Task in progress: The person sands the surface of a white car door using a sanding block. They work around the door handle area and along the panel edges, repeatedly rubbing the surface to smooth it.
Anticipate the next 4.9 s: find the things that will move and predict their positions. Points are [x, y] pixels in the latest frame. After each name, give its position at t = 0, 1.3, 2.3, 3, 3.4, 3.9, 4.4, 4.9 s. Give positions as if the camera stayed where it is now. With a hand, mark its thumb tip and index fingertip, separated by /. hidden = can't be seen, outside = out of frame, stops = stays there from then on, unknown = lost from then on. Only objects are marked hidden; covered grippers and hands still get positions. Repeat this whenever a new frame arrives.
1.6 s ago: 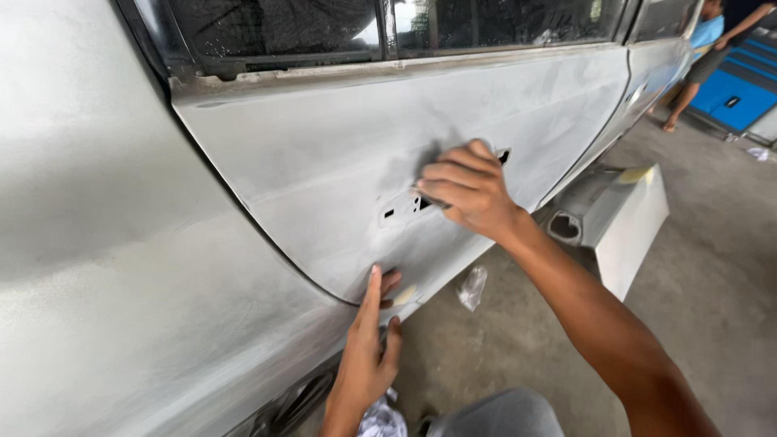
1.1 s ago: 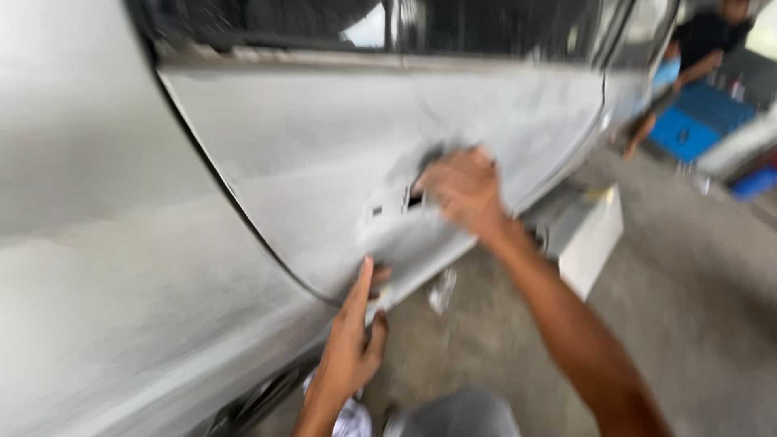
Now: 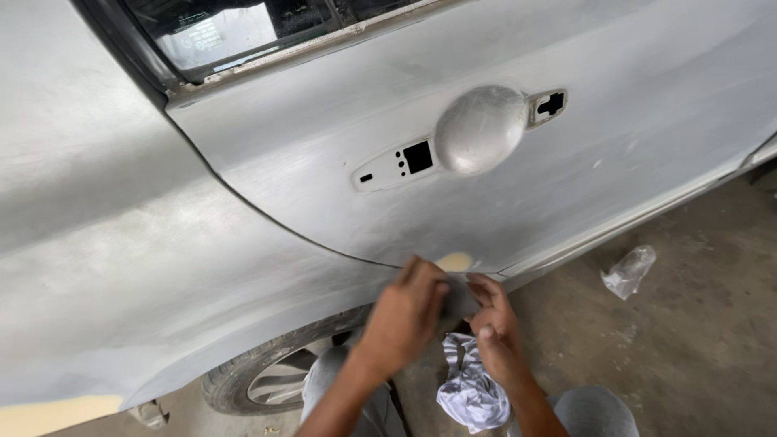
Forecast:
folded dark gray sandpaper: [456, 297] [432, 299] [454, 306] [419, 169] [429, 165] [419, 165] [426, 155] [429, 151]
left hand: [442, 286]/[438, 280] [421, 327]/[416, 329] [423, 309]/[418, 309] [325, 193]/[323, 189] [319, 174]/[315, 175] [322, 176]/[318, 177] stops
right hand: [488, 325]/[480, 284] [450, 327]/[473, 300] [456, 304]/[463, 270] [387, 163]/[396, 167] [391, 157]/[395, 169] [390, 149]/[394, 160] [391, 159]/[395, 170] [393, 157]/[394, 170]

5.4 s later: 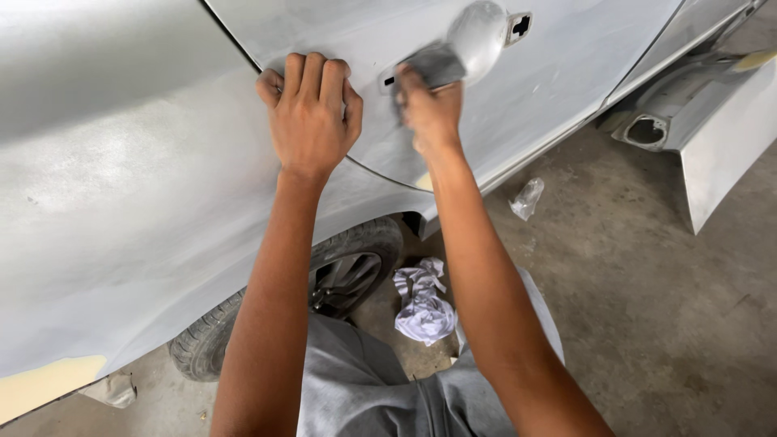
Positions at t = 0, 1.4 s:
left hand: [337, 84]/[339, 79] [361, 79]/[358, 75]
right hand: [398, 63]/[399, 75] [420, 54]/[416, 71]

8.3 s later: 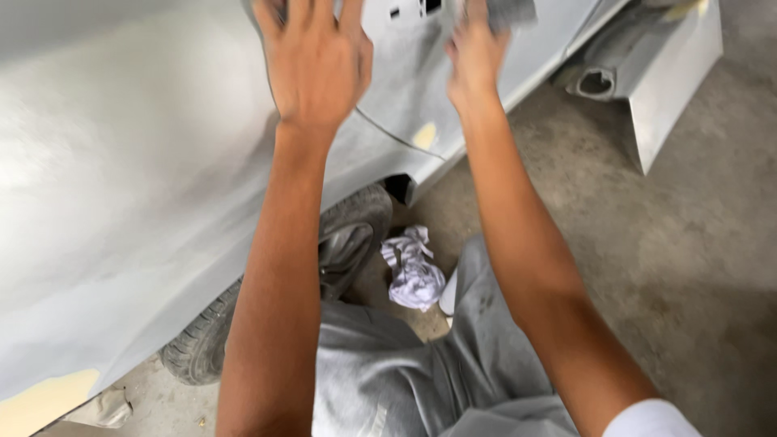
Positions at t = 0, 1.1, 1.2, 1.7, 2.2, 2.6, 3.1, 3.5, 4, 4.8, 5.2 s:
folded dark gray sandpaper: [504, 12] [445, 162] [421, 174] [427, 72] [402, 70] [397, 74] [410, 61] [441, 45] [434, 31] [430, 40] outside
left hand: [355, 30]/outside [436, 177]/[425, 179] [424, 189]/[418, 195] [373, 71]/[373, 71] outside/[339, 6] outside/[348, 7] outside/[349, 9] outside/[352, 17] outside/[353, 13] [402, 52]/[389, 58] [389, 17]/[376, 11]
right hand: [478, 5]/[476, 16] [439, 194]/[467, 156] [429, 209]/[442, 168] [434, 82]/[419, 58] [413, 61]/[391, 51] [409, 62]/[393, 53] [417, 55]/[401, 51] [433, 43]/[427, 34] [420, 49]/[422, 32] [413, 57]/[410, 55] [428, 3]/outside

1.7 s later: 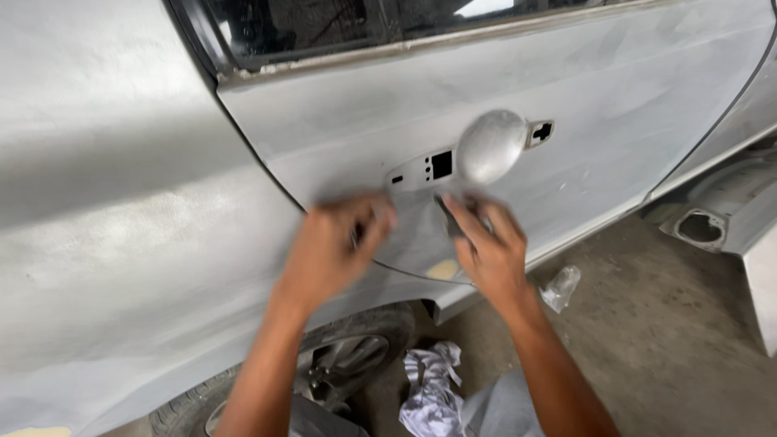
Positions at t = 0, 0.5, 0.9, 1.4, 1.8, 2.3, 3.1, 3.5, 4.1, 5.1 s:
folded dark gray sandpaper: [454, 218] [430, 213] [424, 216] [439, 207] [468, 199] [460, 188] [445, 202] [440, 158] [443, 171] [450, 187]
left hand: [388, 221]/[391, 217] [371, 158]/[363, 171] [376, 164]/[367, 175] [377, 161]/[368, 176] [378, 166]/[369, 182] [382, 164]/[371, 179] [413, 212]/[405, 211] [403, 184]/[396, 177] [385, 166]/[388, 156] [375, 167]/[372, 164]
right hand: [461, 227]/[446, 207] [444, 205]/[420, 198] [438, 207]/[421, 200] [448, 202]/[430, 198] [461, 196]/[456, 188] [445, 202]/[451, 186] [435, 208]/[428, 211] [440, 178]/[463, 121] [423, 188]/[430, 169] [431, 193]/[445, 185]

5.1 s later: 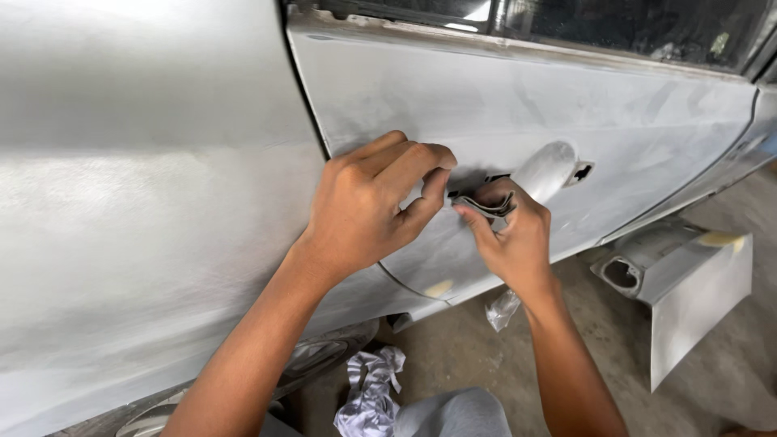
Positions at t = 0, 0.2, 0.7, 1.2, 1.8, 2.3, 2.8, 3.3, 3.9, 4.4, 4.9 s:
folded dark gray sandpaper: [482, 204] [485, 202] [481, 205] [478, 202] [476, 205] [475, 200] [478, 188] [478, 210] [482, 200] [485, 193] [481, 199]
left hand: [438, 169]/[441, 166] [440, 171]/[442, 168] [441, 166]/[441, 165] [441, 168]/[441, 162] [441, 164]/[442, 161] [438, 163]/[439, 159] [431, 163]/[431, 166] [419, 163]/[425, 166] unknown
right hand: [460, 206]/[477, 200] [465, 206]/[482, 196] [459, 204]/[474, 205] [459, 203]/[475, 203] [454, 205]/[472, 204] [446, 205]/[467, 209] [448, 201]/[460, 202] [454, 205]/[470, 206] unknown

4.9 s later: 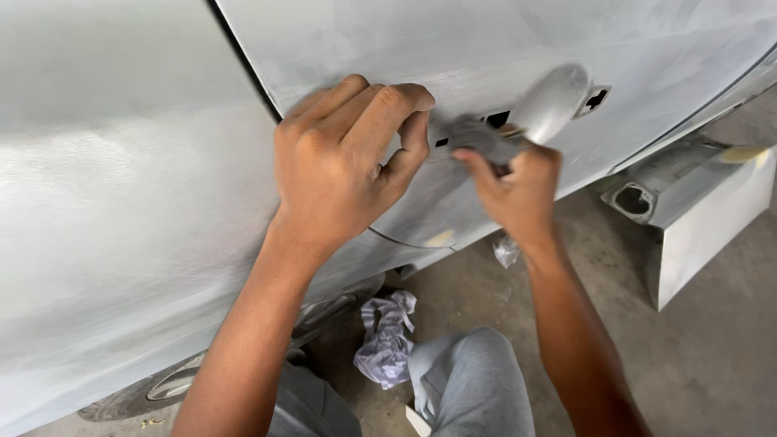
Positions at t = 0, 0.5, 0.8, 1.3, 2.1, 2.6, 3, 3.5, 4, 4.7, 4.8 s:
folded dark gray sandpaper: [483, 140] [453, 138] [452, 139] [437, 137] [445, 141] [442, 137] [440, 130] [440, 134] [419, 124] [422, 116] [468, 99]
left hand: [407, 107]/[410, 110] [405, 96]/[405, 98] [390, 94]/[390, 95] [380, 88]/[382, 92] [378, 90]/[380, 94] [388, 94]/[387, 98] [378, 96]/[380, 98] [360, 89]/[361, 96] [348, 94]/[348, 100] [345, 79]/[345, 84] [343, 88]/[343, 86]
right hand: [451, 148]/[457, 137] [441, 144]/[465, 143] [436, 144]/[464, 144] [432, 151]/[453, 137] [426, 145]/[454, 150] [416, 161]/[428, 137] [413, 158]/[439, 137] [414, 142]/[431, 111] [393, 157]/[417, 142] [397, 132]/[425, 136] [444, 111]/[446, 145]

